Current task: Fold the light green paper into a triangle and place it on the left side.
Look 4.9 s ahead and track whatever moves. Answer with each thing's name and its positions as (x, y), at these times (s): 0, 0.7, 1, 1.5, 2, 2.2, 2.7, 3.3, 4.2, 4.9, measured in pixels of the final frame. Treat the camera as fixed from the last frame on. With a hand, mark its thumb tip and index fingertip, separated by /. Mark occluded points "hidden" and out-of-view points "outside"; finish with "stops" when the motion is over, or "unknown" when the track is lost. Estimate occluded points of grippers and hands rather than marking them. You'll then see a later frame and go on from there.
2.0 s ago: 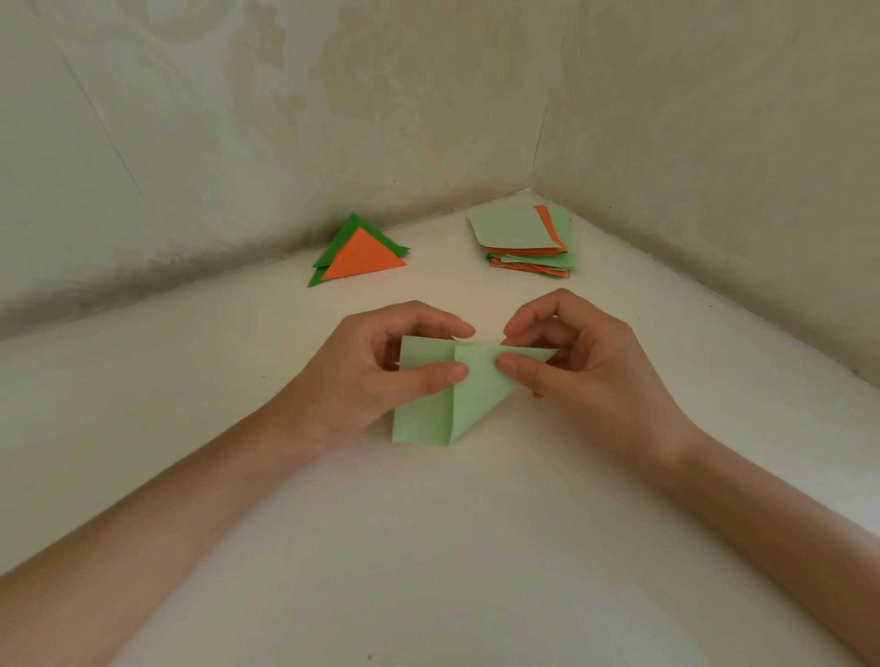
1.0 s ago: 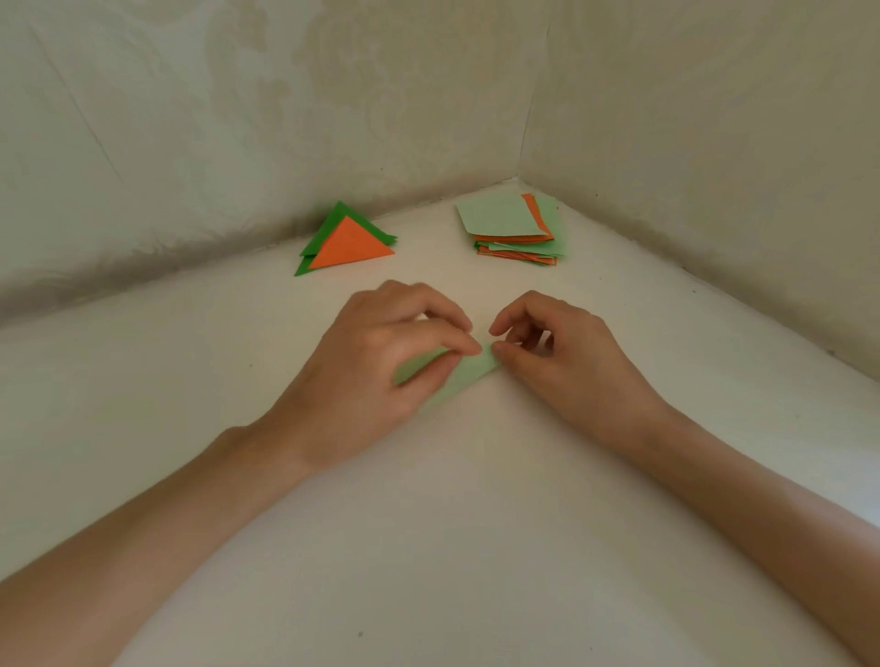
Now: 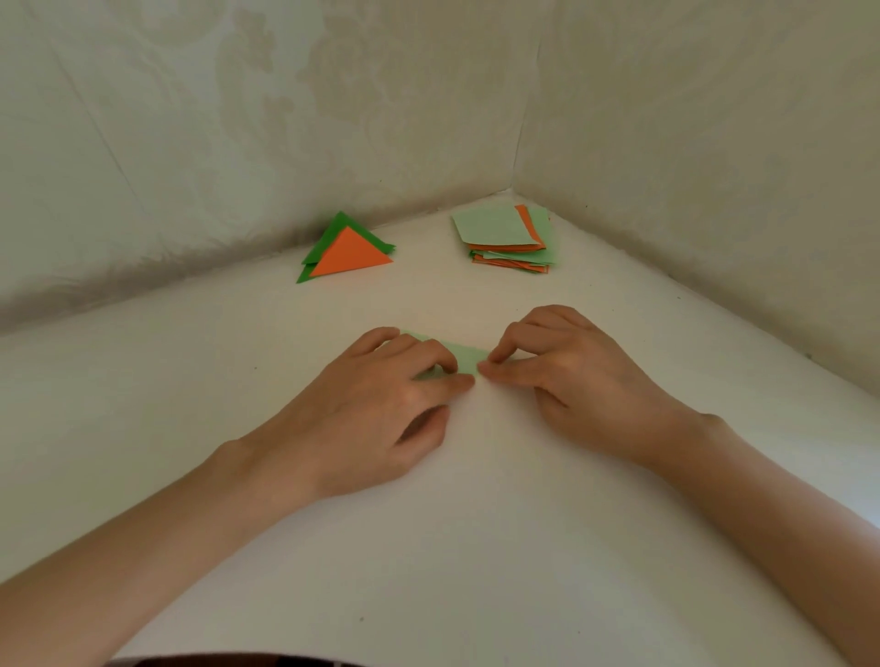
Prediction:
light green paper: (462, 358) (447, 356) (446, 358) (445, 359) (431, 360) (427, 359) (452, 390) (438, 389) stops
left hand: (440, 406)/(459, 386) (420, 413)/(441, 397) (420, 414)/(441, 397) (423, 415)/(442, 397) (397, 349)/(369, 338) (416, 377)/(372, 354) (408, 370)/(399, 327) (399, 398)/(421, 397) (395, 401)/(415, 396) (392, 398)/(408, 395)
right hand: (535, 360)/(484, 369) (521, 365)/(474, 362) (531, 360)/(479, 372) (522, 371)/(467, 367) (465, 372)/(473, 370) (453, 380)/(485, 391) (418, 344)/(413, 338) (444, 348)/(437, 350) (451, 350)/(436, 353) (466, 361)/(437, 357)

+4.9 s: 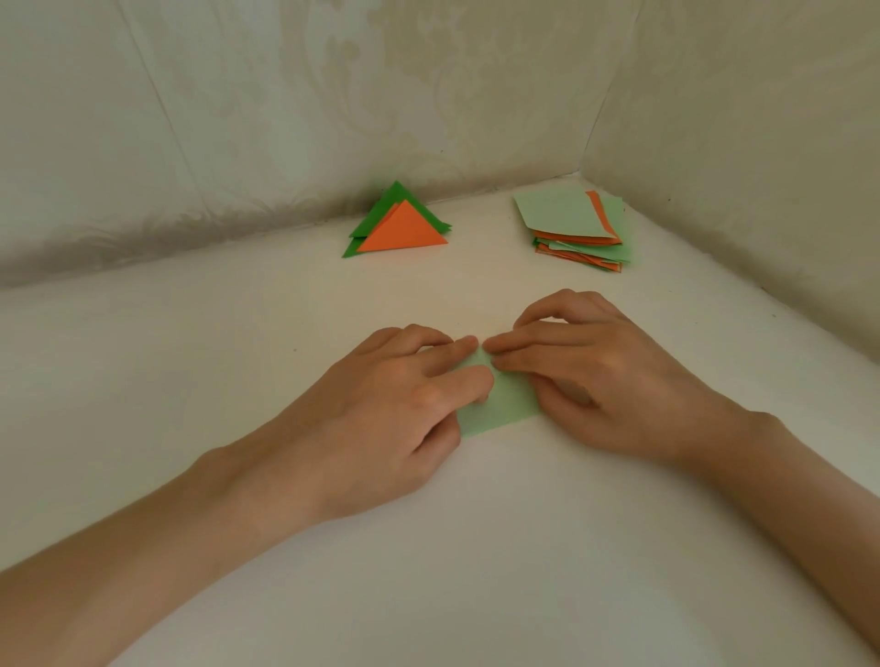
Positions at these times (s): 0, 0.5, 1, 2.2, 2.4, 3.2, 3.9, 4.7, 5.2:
light green paper: (503, 399) (502, 394) (497, 397) (489, 426) (490, 427) (484, 397) (518, 357) (523, 384) (519, 392)
left hand: (446, 402)/(460, 398) (447, 404)/(468, 401) (447, 405)/(465, 402) (478, 382)/(484, 371) (474, 378)/(483, 378) (461, 340)/(473, 355) (442, 330)/(466, 322) (475, 357)/(474, 339) (465, 342)/(475, 348)
right hand: (532, 368)/(496, 359) (593, 347)/(539, 370) (513, 367)/(495, 350) (495, 361)/(487, 371) (496, 366)/(487, 374) (514, 330)/(507, 338) (524, 332)/(510, 321) (505, 340)/(504, 350) (490, 348)/(500, 351)

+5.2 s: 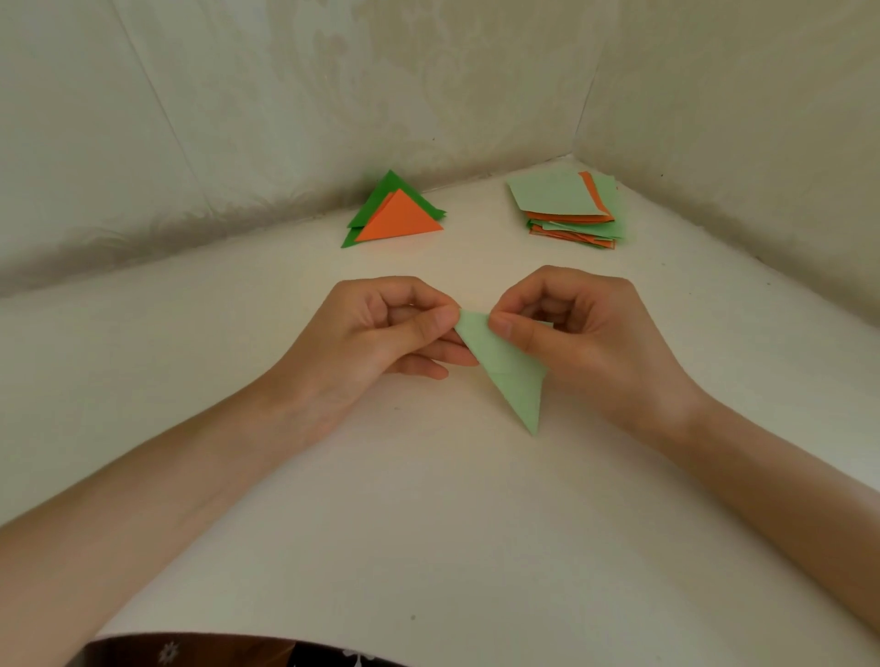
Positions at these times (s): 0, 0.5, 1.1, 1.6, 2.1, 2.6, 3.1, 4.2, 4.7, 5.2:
light green paper: (512, 362) (495, 352) (487, 341) (501, 349) (489, 362) (477, 362) (489, 366) (496, 322) (498, 336) (492, 365)
left hand: (457, 316)/(468, 322) (456, 318)/(457, 333) (441, 290)/(455, 300) (465, 347)/(469, 311) (461, 341)/(451, 309) (430, 311)/(448, 309) (445, 313)/(456, 307) (446, 314)/(453, 286) (447, 318)/(454, 310) (471, 350)/(462, 346)
right hand: (483, 322)/(492, 325) (499, 312)/(505, 319) (484, 325)/(472, 301) (519, 275)/(518, 321) (496, 320)/(502, 310) (503, 329)/(483, 315) (501, 320)/(490, 277) (503, 327)/(499, 336) (499, 306)/(495, 321) (493, 335)/(504, 326)

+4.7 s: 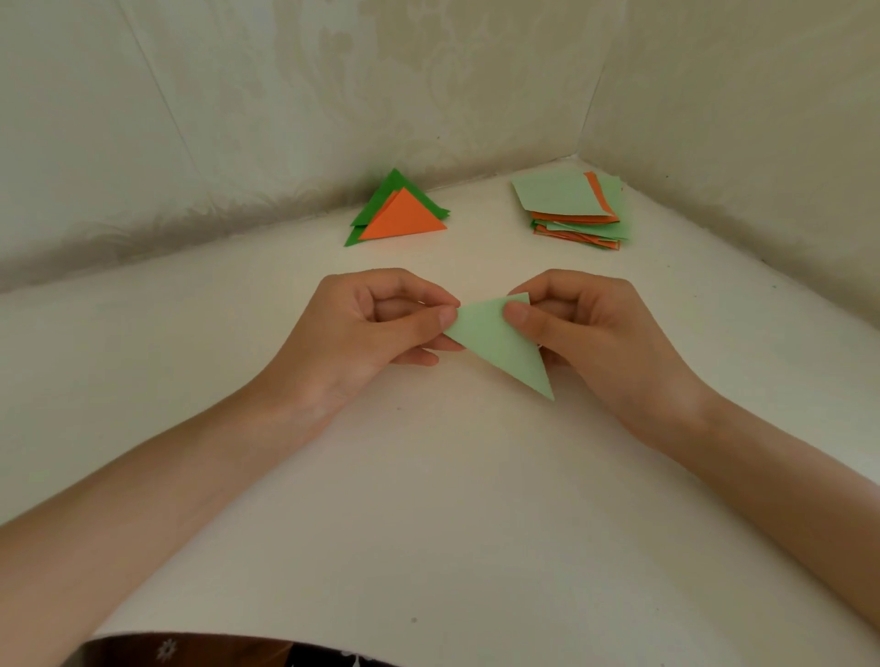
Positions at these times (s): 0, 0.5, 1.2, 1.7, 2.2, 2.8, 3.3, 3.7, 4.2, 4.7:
light green paper: (502, 337) (495, 367) (511, 372) (493, 371) (516, 370) (462, 304) (403, 217) (407, 216) (417, 212) (421, 204)
light green paper: (558, 194) (558, 194) (558, 194) (558, 194) (558, 194) (558, 194) (558, 194) (558, 194) (549, 186) (504, 268)
left hand: (451, 318)/(458, 310) (475, 350)/(465, 346) (419, 389)/(451, 368) (380, 368)/(411, 361) (403, 393)/(442, 377) (442, 316)/(439, 307) (371, 222)/(356, 234) (373, 245)/(390, 246) (384, 222)/(398, 203) (431, 268)/(445, 213)
right hand: (503, 306)/(499, 322) (497, 335)/(508, 326) (628, 385)/(554, 391) (558, 387)/(487, 376) (553, 321)/(513, 319) (449, 275)/(461, 252) (423, 214)/(425, 206) (437, 216)/(390, 200) (525, 230)/(533, 223) (568, 263)/(533, 257)

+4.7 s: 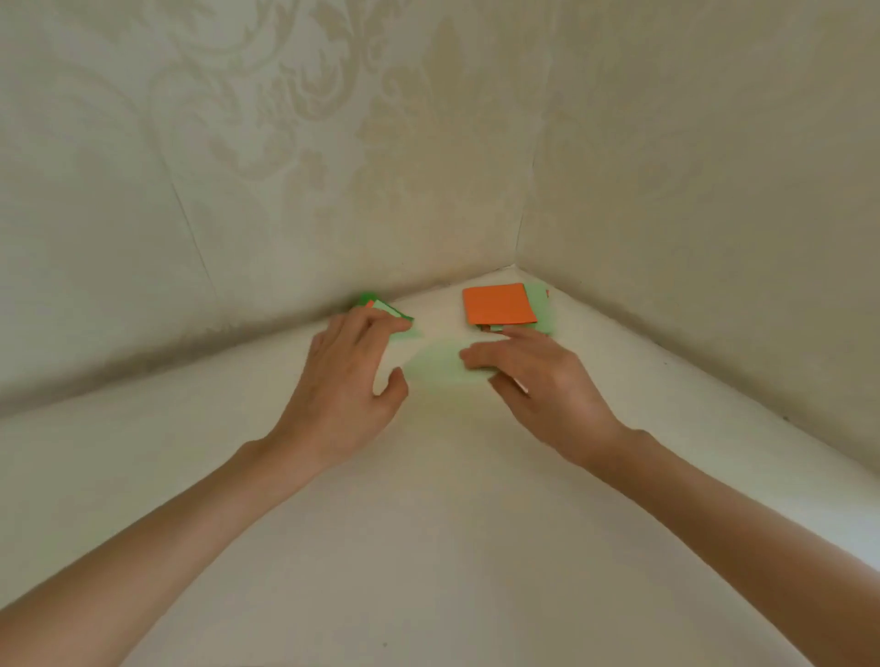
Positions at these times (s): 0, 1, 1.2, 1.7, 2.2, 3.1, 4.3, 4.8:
light green paper: (447, 366) (464, 420) (457, 431) (444, 441) (437, 401) (446, 425) (445, 433) (444, 437)
left hand: (395, 369)/(405, 327) (462, 448)/(434, 452) (449, 423)/(437, 431) (455, 432)/(444, 396) (404, 376)/(405, 346) (477, 436)/(465, 403) (449, 411)/(459, 394) (449, 409)/(458, 397)
right hand: (492, 360)/(471, 356) (478, 409)/(492, 430) (476, 427)/(490, 438) (470, 426)/(477, 428) (496, 427)/(482, 413) (468, 435)/(488, 403) (481, 403)/(479, 403) (479, 402)/(482, 406)

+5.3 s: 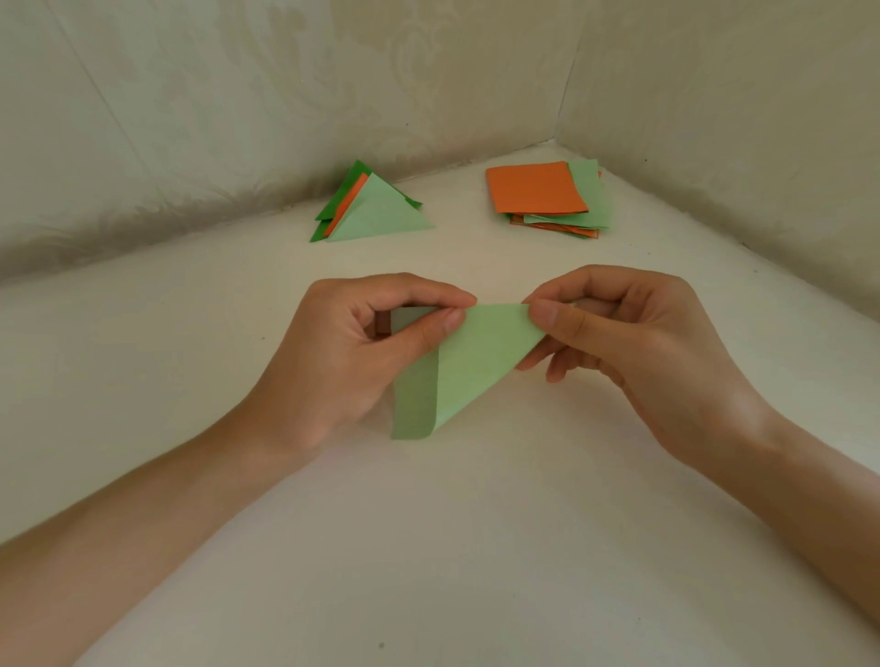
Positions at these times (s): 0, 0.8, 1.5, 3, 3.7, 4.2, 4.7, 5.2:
light green paper: (459, 360) (457, 383) (465, 389) (484, 385) (467, 342) (465, 335) stops
left hand: (465, 317)/(481, 302) (462, 343)/(495, 341) (450, 359)/(484, 342) (445, 368)/(476, 333) (476, 385)/(463, 375) (464, 389)/(459, 387) (433, 400)/(491, 391) (437, 403)/(482, 391)
right hand: (527, 313)/(523, 314) (510, 340)/(530, 332) (581, 360)/(486, 357) (581, 319)/(491, 306) (495, 426)/(475, 370) (485, 373)/(497, 380) (478, 384)/(489, 380) (481, 368)/(489, 377)

